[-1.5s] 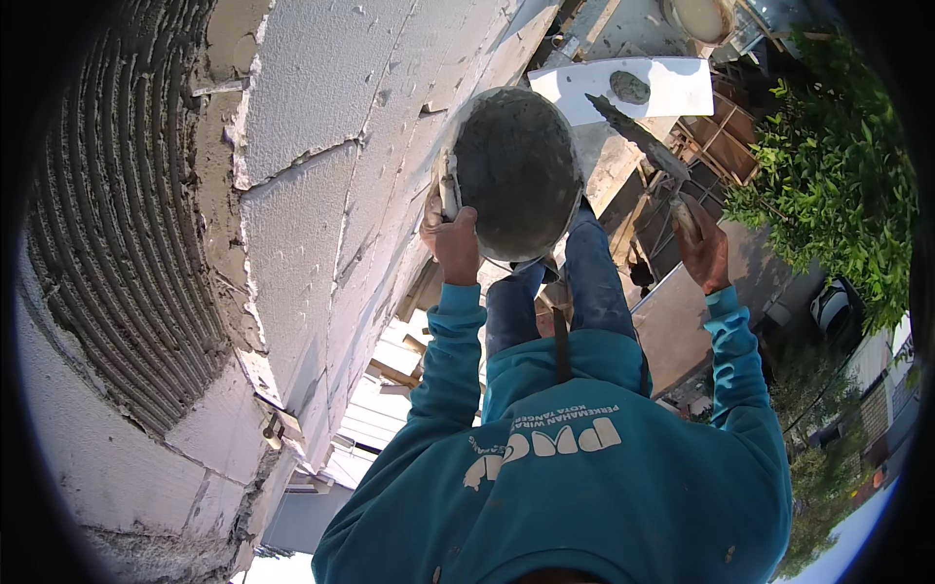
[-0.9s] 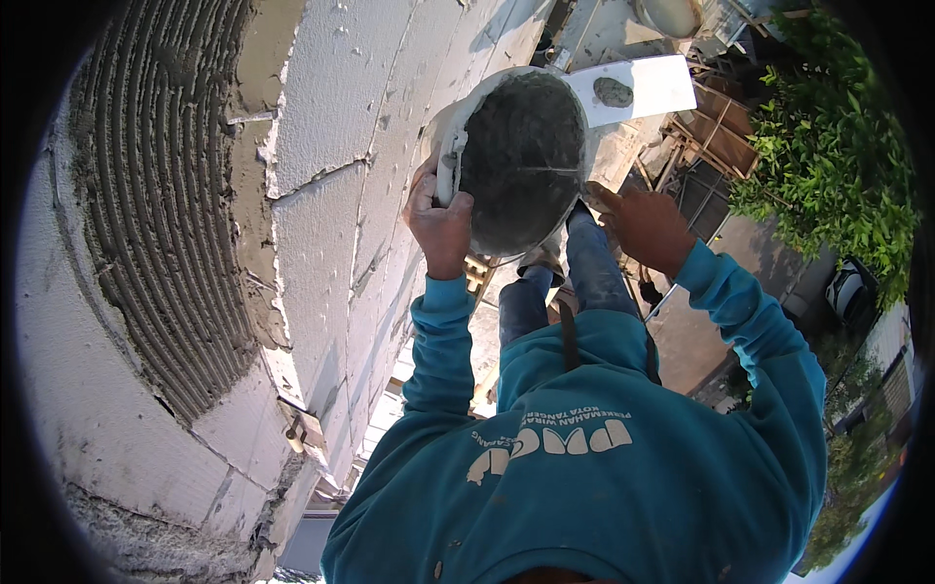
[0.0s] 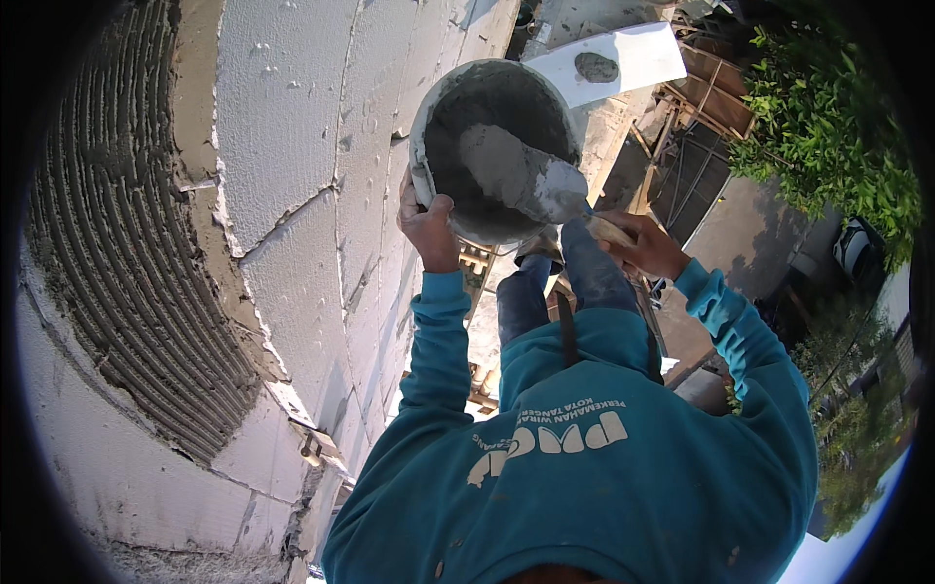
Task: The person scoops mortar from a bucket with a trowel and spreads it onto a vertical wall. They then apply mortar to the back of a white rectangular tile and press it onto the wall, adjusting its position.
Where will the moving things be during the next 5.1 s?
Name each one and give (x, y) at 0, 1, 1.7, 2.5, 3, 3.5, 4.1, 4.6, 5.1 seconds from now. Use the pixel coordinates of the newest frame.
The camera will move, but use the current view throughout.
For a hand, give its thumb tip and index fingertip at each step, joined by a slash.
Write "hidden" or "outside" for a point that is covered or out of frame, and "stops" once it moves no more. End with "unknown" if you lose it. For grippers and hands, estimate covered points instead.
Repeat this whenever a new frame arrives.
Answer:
grey mortar bucket with handle: (494, 152) (461, 268) (473, 307) (496, 313) (499, 318) (499, 318) hidden hidden hidden
pointed trowel: (535, 181) (651, 85) (455, 279) (448, 225) (466, 203) (485, 197) (611, 144) (612, 89) (681, 78)
left hand: (446, 201)/(431, 170) (460, 312)/(454, 307) (505, 312)/(511, 309) (529, 319)/(528, 318) (540, 288)/(546, 280) (496, 299)/(497, 301) (465, 264)/(458, 259) (496, 142)/(487, 141) (526, 106)/(512, 102)
right hand: (602, 244)/(593, 222) (656, 131)/(659, 127) (487, 266)/(464, 264) (444, 196)/(434, 209) (484, 184)/(466, 186) (518, 190)/(500, 173) (615, 182)/(631, 172) (628, 124)/(637, 119) (681, 115)/(692, 111)

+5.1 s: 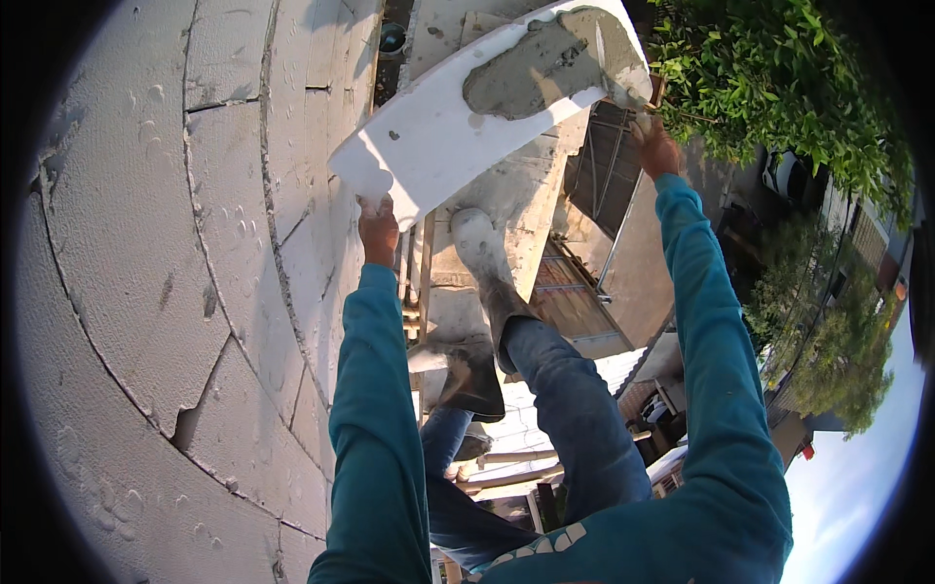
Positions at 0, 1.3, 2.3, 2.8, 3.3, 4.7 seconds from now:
pointed trowel: (617, 70) (425, 194) (504, 195) (502, 181) (461, 175) (426, 202)
left hand: (388, 195)/(366, 192) (364, 222)/(359, 200) (381, 227)/(368, 205) (384, 228)/(377, 201) (381, 239)/(374, 222) (421, 407)/(406, 386)
right hand: (629, 128)/(642, 118) (453, 238)/(468, 226) (543, 233)/(555, 220) (551, 217)/(557, 200) (511, 221)/(517, 198) (459, 246)/(472, 225)

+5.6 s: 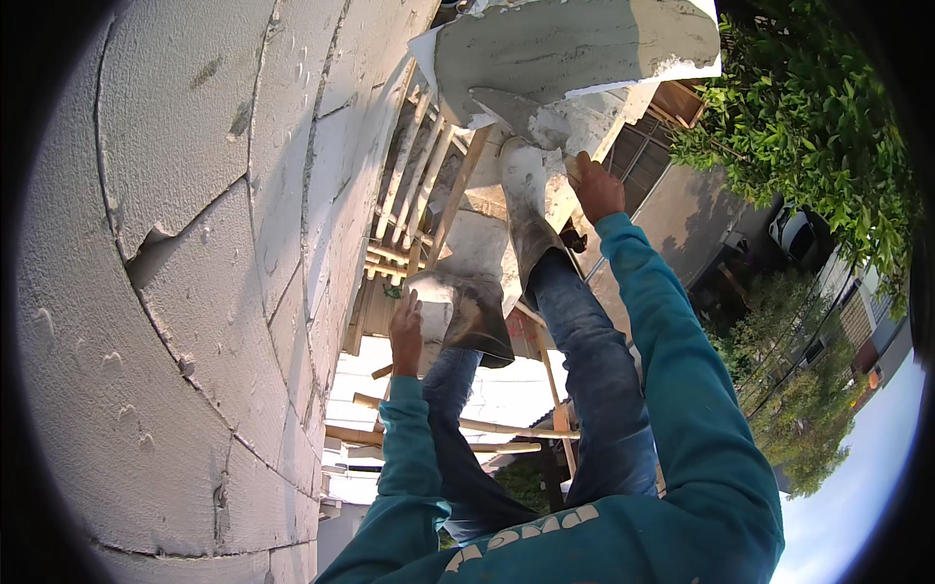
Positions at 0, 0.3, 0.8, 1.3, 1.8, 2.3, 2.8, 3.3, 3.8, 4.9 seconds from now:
pointed trowel: (529, 120) (626, 106) (656, 110) (656, 117) (666, 90) (698, 105) (691, 110) (686, 33) (649, 54) (479, 106)
left hand: (419, 318)/(408, 289) (410, 313)/(401, 290) (402, 311)/(397, 287) (403, 308)/(399, 283) (404, 304)/(403, 283) (398, 310)/(393, 287) (398, 313)/(393, 293) (408, 311)/(405, 292) (415, 316)/(410, 296) (428, 322)/(423, 297)
right hand: (572, 175)/(585, 165) (627, 171)/(642, 165) (634, 160)/(647, 164) (626, 161)/(632, 166) (639, 140)/(635, 147) (669, 147)/(679, 157) (657, 147)/(653, 154) (657, 57)/(652, 76) (632, 116)/(634, 128) (494, 164)/(507, 161)

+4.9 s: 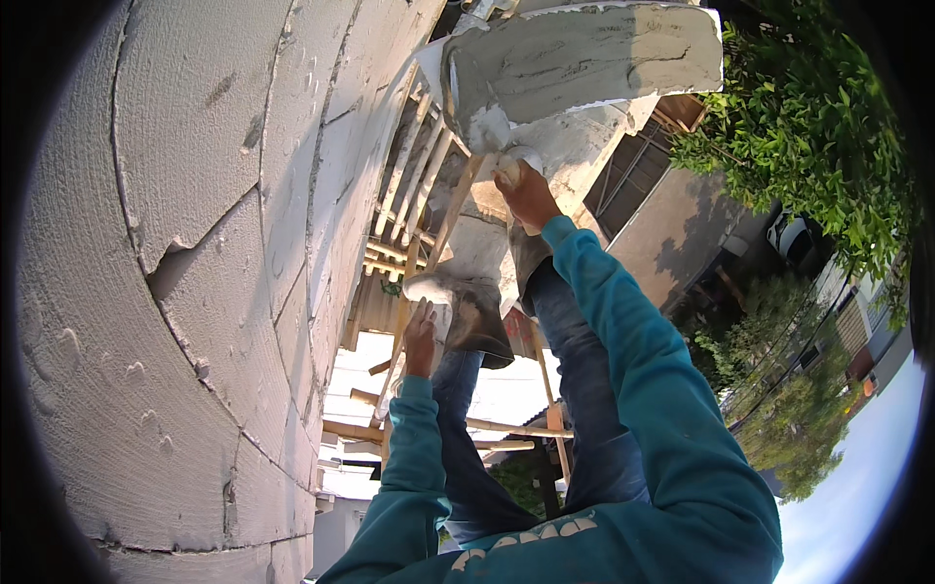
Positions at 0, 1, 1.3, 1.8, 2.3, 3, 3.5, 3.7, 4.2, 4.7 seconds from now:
pointed trowel: (484, 120) (553, 119) (648, 118) (577, 124) (553, 111) (721, 7) outside stops
left hand: (429, 324)/(424, 300) (422, 317)/(418, 292) (418, 314)/(415, 290) (416, 308)/(414, 284) (416, 325)/(411, 300) (385, 375)/(381, 358) (411, 396)/(402, 377) (408, 404)/(394, 381) (453, 390)/(450, 382) (468, 392)/(464, 383)
right hand: (496, 174)/(508, 171) (566, 184)/(582, 173) (633, 172)/(651, 172) (573, 184)/(587, 183) (560, 171)/(577, 160) (713, 53)/(722, 53) (642, 61)/(658, 31) (567, 156)/(578, 110) (483, 230)/(480, 196) outside

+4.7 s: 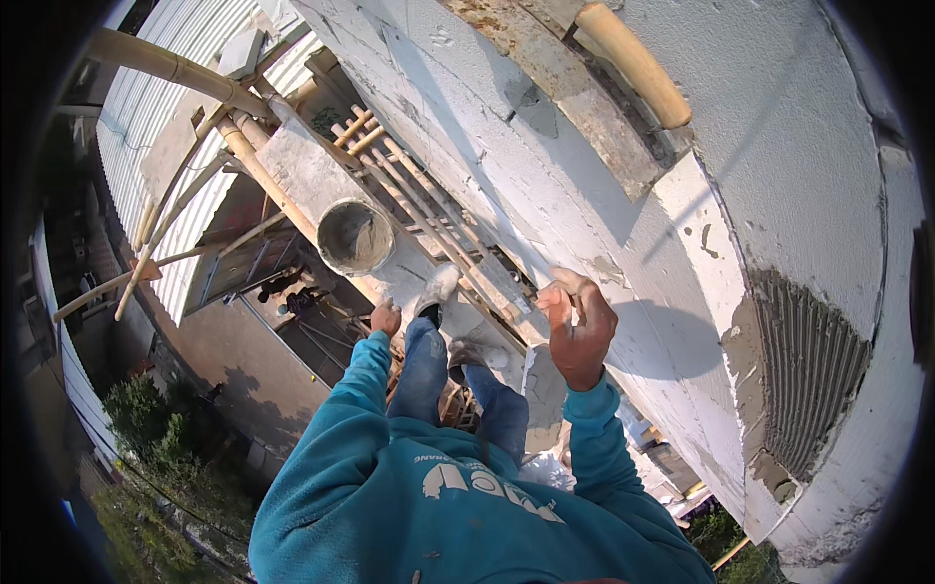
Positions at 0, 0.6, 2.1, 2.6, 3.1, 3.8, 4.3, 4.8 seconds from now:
notched trowel with wooden handle: (592, 88) (596, 154) (550, 440) (533, 468) (504, 450) (512, 443) (522, 390) (528, 347)
left hand: (398, 308)/(391, 297) (391, 277)/(393, 275) (642, 188)/(620, 163) (633, 191)/(618, 163) (564, 272)/(561, 230) (561, 326)/(548, 325) stops
right hand: (556, 292)/(562, 275) (638, 216)/(678, 185) (562, 454)/(560, 460) (534, 474)/(535, 476) (513, 453)/(503, 458) (514, 442)/(509, 445) (530, 399)/(527, 403) (535, 362)/(532, 367)

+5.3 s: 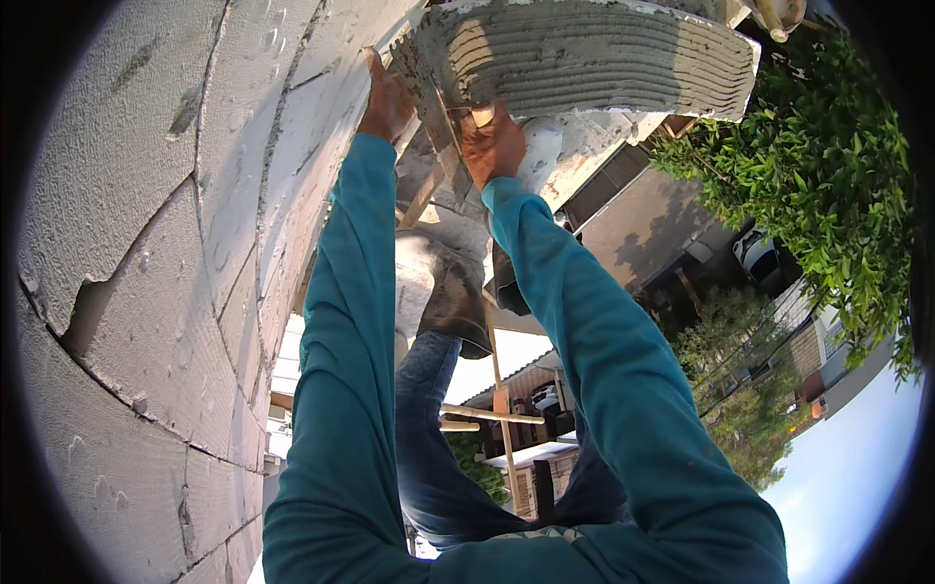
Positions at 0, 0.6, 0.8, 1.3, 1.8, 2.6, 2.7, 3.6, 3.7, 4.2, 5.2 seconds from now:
notched trowel with wooden handle: (443, 117) (501, 78) (476, 77) (572, 66) (710, 81) (738, 97) (753, 113) (755, 123) (740, 102) (611, 74) (438, 94)
left hand: (372, 56)/(426, 61) (377, 51)/(421, 65) (365, 66)/(411, 75) (366, 74)/(408, 84) (367, 60)/(423, 60) (367, 57)/(398, 61) (387, 53)/(414, 57) (371, 58)/(408, 63) (372, 58)/(408, 63) (377, 62)/(418, 70) (326, 285)/(364, 267)
right hand: (462, 120)/(476, 114) (506, 118)/(525, 109) (453, 129)/(474, 108) (550, 94)/(575, 85) (695, 90)/(717, 92) (746, 99)/(751, 94) (772, 130)/(771, 113) (760, 122)/(761, 127) (747, 102)/(752, 108) (628, 93)/(639, 88) (460, 115)/(482, 104)

